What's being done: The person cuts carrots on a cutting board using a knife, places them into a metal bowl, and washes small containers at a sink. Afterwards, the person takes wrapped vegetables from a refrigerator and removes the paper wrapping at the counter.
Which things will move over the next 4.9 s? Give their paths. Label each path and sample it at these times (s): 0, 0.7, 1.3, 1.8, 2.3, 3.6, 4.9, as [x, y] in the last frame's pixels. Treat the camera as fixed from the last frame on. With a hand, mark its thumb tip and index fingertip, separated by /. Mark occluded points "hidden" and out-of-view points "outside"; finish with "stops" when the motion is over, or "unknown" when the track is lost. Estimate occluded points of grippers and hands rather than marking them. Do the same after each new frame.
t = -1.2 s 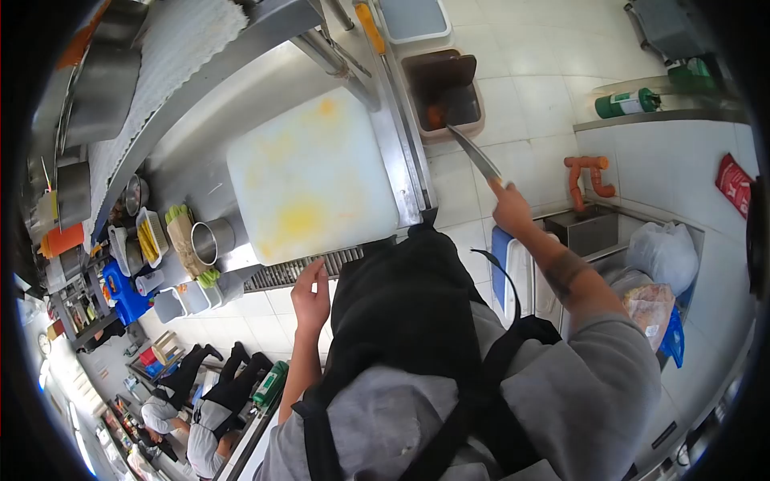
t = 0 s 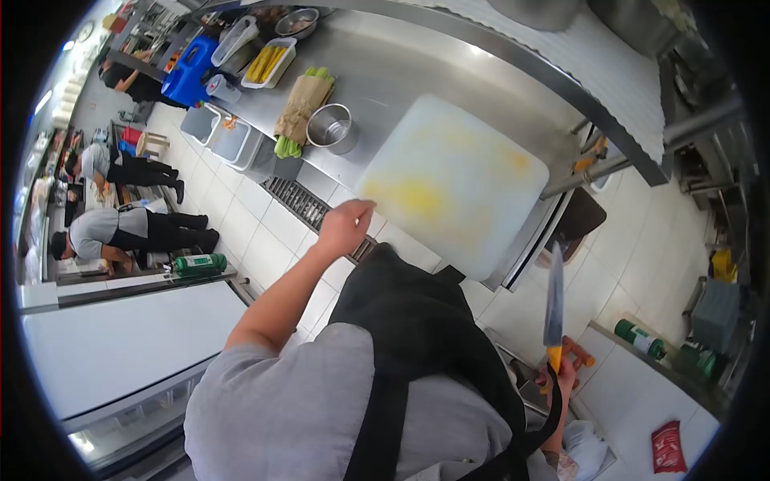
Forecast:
yellow-handled knife: [555, 315] [482, 174] [476, 171] stops
bunch of leafy greens: [302, 113] [302, 113] [303, 110] [290, 117] [283, 117] [289, 108] [294, 86]
brown wrapping paper: [303, 108] [303, 108] [304, 106] [290, 114] [284, 117] [294, 109] [302, 84]
left hand: [368, 212]/[371, 207] [322, 154]/[321, 132] [303, 119]/[287, 99] [287, 120]/[295, 103] [280, 101]/[292, 114] [284, 93]/[298, 104] [292, 70]/[307, 78]
right hand: [546, 363]/[550, 359] [481, 224]/[493, 204] [388, 151]/[391, 137] [289, 118]/[291, 114] [279, 108]/[282, 106] [276, 135]/[279, 140] [293, 130]/[301, 134]

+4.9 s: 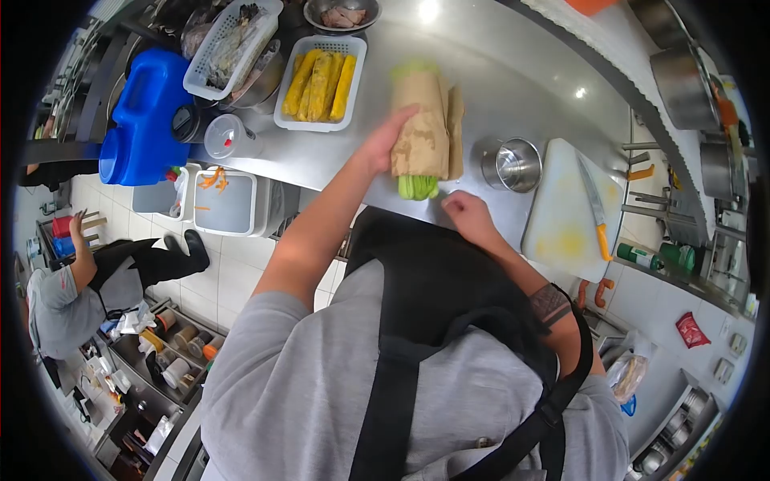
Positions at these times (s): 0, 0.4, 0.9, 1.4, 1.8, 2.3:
bunch of leafy greens: [417, 130] [433, 150] [431, 150] [404, 150] [406, 147] [418, 151]
brown wrapping paper: [422, 125] [435, 148] [446, 150] [446, 174] [452, 169] [463, 168]
left hand: [417, 106]/[435, 118] [442, 131]/[437, 133] [446, 157]/[417, 135] [415, 160]/[388, 135] [419, 175]/[397, 141] [389, 142]/[368, 123]
right hand: [442, 201]/[445, 201] [454, 160]/[443, 164] [451, 161]/[442, 163] [470, 175]/[467, 171] [481, 181]/[481, 171] [507, 201]/[514, 201]

